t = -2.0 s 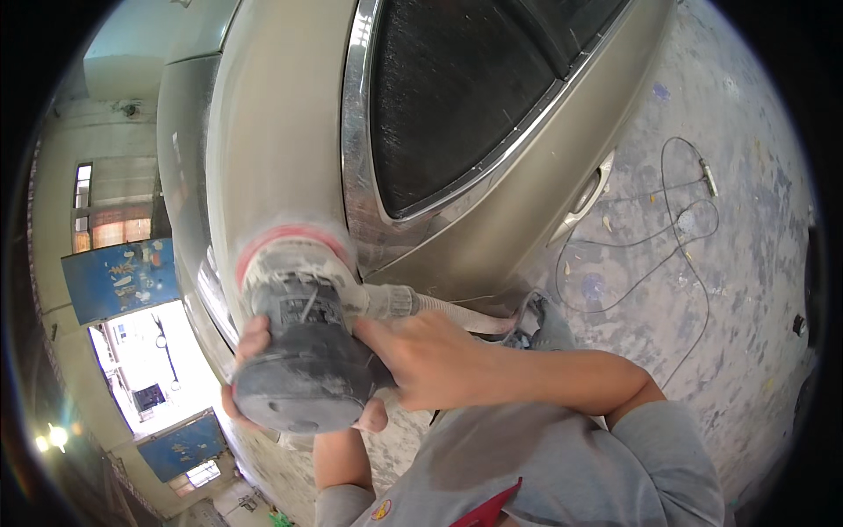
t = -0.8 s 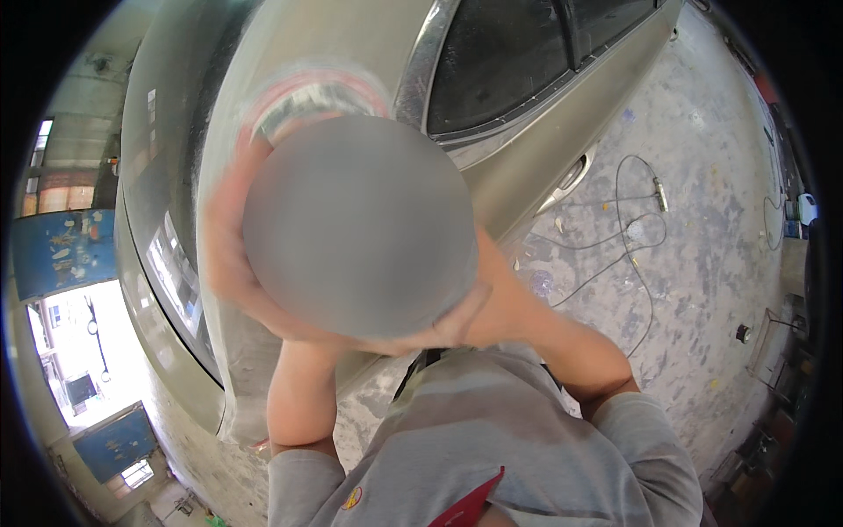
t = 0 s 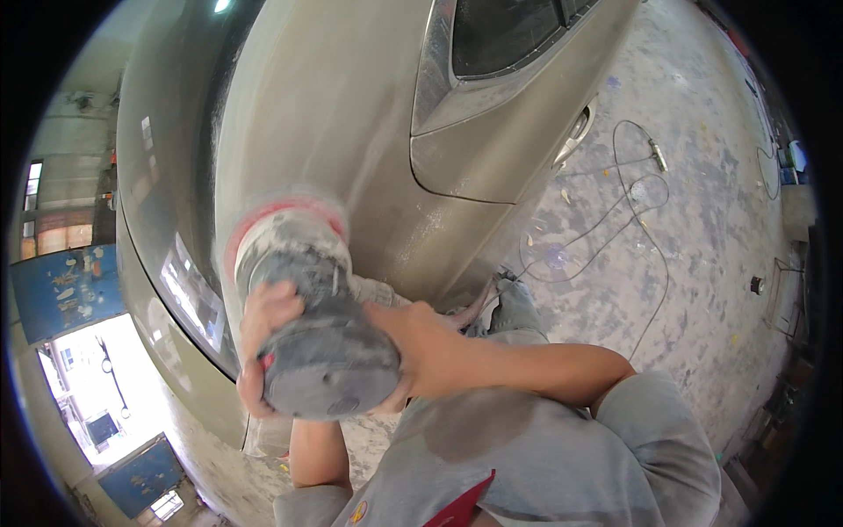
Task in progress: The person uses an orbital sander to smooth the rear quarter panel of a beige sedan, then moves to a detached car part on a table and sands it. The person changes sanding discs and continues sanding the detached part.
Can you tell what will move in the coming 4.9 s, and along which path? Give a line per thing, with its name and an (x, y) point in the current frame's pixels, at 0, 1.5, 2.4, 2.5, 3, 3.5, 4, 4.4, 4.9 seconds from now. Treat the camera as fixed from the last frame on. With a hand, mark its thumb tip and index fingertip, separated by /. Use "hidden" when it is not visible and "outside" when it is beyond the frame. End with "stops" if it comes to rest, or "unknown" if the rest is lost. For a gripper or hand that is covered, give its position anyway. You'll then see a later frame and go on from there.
orbital sander with red pad and hose: (314, 316) (336, 328) (310, 361) (302, 394) (315, 296) (295, 419) (287, 386) (278, 432) (290, 405)
left hand: (296, 345)/(223, 331) (351, 369)/(295, 368) (330, 420)/(275, 416) (306, 446)/(271, 448) (377, 395)/(241, 378) (294, 448)/(266, 442) (328, 448)/(245, 419) (293, 462)/(237, 445) (312, 440)/(243, 422)
right hand: (379, 376)/(365, 327) (391, 403)/(369, 337) (395, 402)/(369, 348) (383, 418)/(350, 383) (423, 375)/(405, 300) (376, 432)/(332, 400) (388, 411)/(354, 390) (349, 456)/(312, 419) (371, 440)/(341, 414)

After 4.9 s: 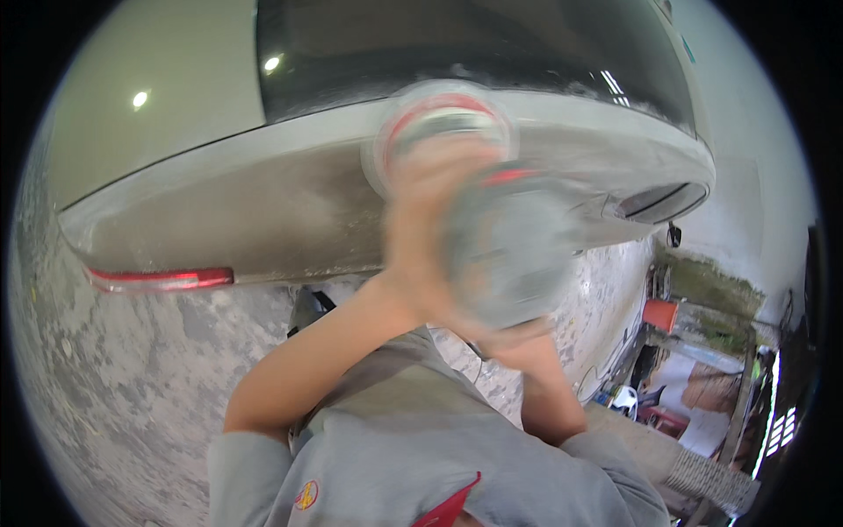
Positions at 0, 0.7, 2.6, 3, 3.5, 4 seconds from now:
orbital sander with red pad and hose: (487, 217) (637, 201) (701, 179) (698, 191) (586, 207) (433, 241)
left hand: (522, 277)/(484, 165) (651, 280)/(682, 202) (598, 166)/(639, 125) (575, 184)/(610, 132) (300, 213)/(269, 139) (127, 211)/(79, 211)
right hand: (453, 327)/(464, 275) (568, 271)/(582, 234) (687, 195)/(686, 199) (685, 208)/(686, 207) (552, 239)/(557, 237) (416, 304)/(453, 268)

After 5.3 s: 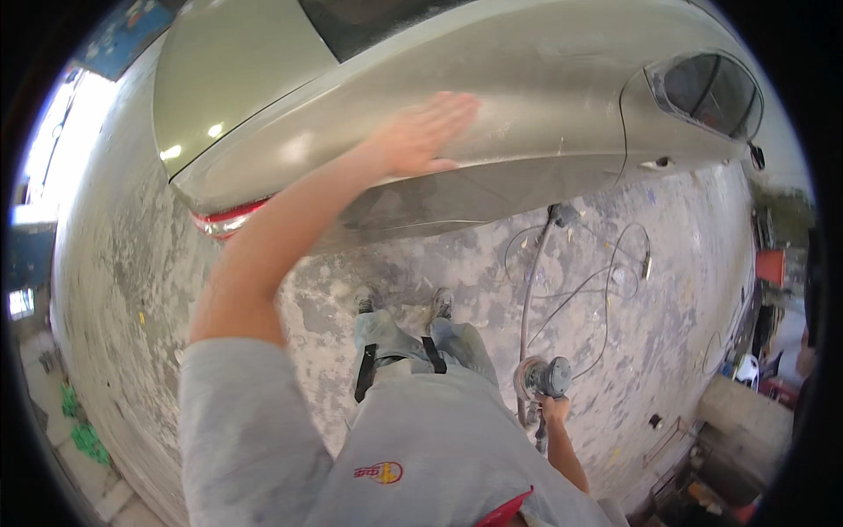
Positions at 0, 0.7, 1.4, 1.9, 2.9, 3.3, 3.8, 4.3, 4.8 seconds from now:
orbital sander with red pad and hose: (544, 378) (493, 391) (445, 400) (424, 401) (410, 400) (453, 393) (512, 375) (452, 375) (403, 383)
left hand: (456, 164)/(475, 109) (364, 186)/(385, 127) (588, 170)/(617, 147) (402, 192)/(444, 155) (580, 54)/(618, 24) (482, 73)/(519, 39) (489, 50)/(523, 9) (540, 81)/(584, 52) (322, 152)/(361, 109)
right hand: (539, 397)/(543, 400) (391, 461)/(401, 472) (428, 412)/(426, 418) (408, 407)/(404, 410) (396, 411)/(394, 412) (445, 408)/(447, 411) (505, 393)/(508, 395) (442, 388)/(438, 393) (390, 392)/(388, 396)

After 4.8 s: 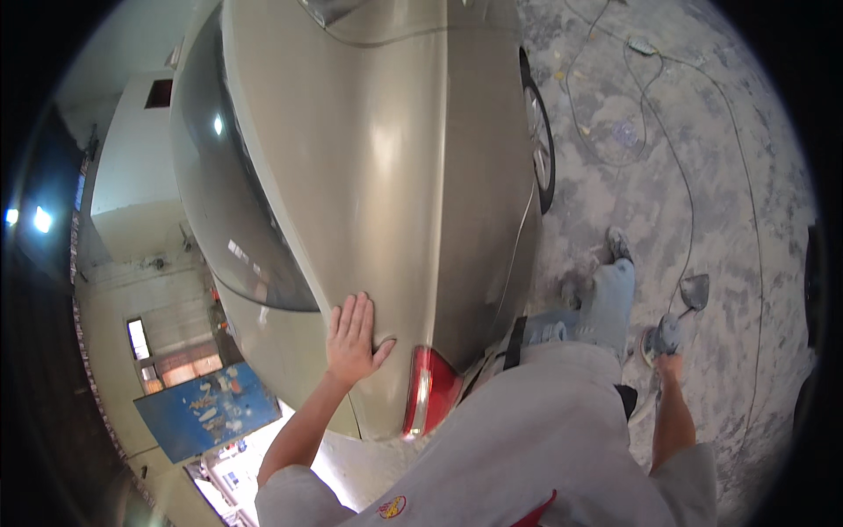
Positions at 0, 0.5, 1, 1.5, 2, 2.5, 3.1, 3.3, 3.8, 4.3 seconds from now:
orbital sander with red pad and hose: (663, 339) (676, 317) (705, 296) (709, 283) (700, 180) (663, 186) (740, 297) (735, 281) (730, 160) (728, 98)
left hand: (392, 339)/(366, 300) (313, 107)/(265, 80) (406, 164)/(366, 125) (256, 75)/(218, 84) (274, 75)/(217, 83) (246, 86)/(206, 93) (516, 111)/(502, 107) (522, 81)/(517, 95) (531, 5)/outside outside
right hand: (662, 359)/(665, 361) (675, 340)/(680, 341) (708, 317)/(708, 320) (728, 302)/(728, 293) (709, 183)/(709, 183) (688, 198)/(686, 189) (748, 319)/(750, 319) (743, 304)/(747, 306) (734, 179)/(740, 186) (728, 102)/(733, 115)

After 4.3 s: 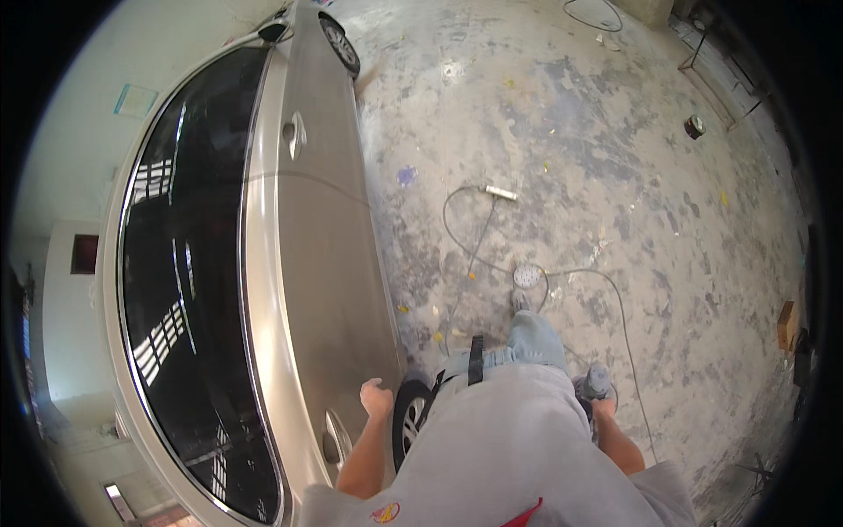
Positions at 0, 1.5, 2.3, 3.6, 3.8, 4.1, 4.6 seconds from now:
orbital sander with red pad and hose: (595, 386) (566, 136) (535, 12) outside outside outside outside
left hand: (384, 387)/(379, 377) (384, 117)/(377, 121) (408, 65)/(403, 73) outside outside outside outside
right hand: (590, 401)/(594, 405) (571, 141)/(581, 147) (547, 4)/(548, 6) outside outside stops

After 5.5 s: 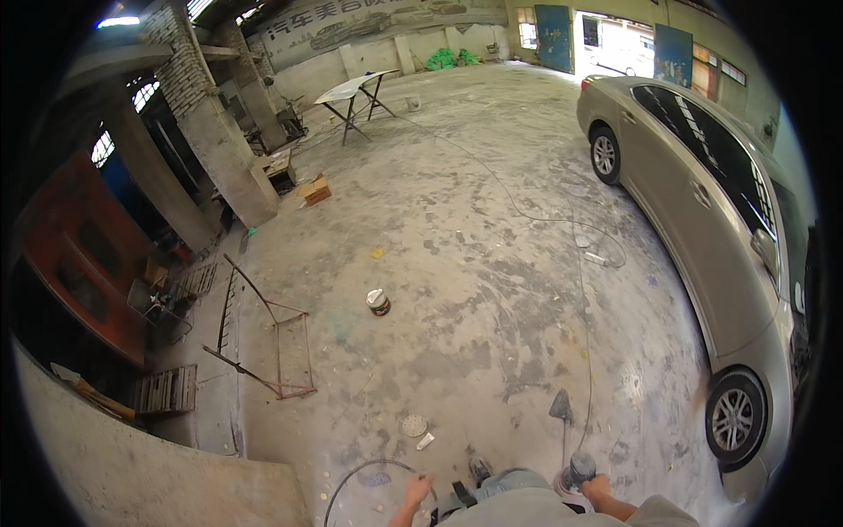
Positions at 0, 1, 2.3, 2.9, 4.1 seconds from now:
orbital sander with red pad and hose: (578, 473) (480, 195) (526, 117) (545, 140) (532, 190)
white perforated sanding disc: hidden (461, 189) (523, 130) (545, 148) (565, 175)
left hand: (432, 477)/(427, 478) (455, 193)/(462, 199) (526, 126)/(522, 130) (550, 146)/(549, 148) (573, 176)/(573, 175)
right hand: (582, 489)/(590, 487) (480, 202)/(487, 197) (517, 117)/(521, 119) (538, 135)/(540, 138) (524, 183)/(523, 185)

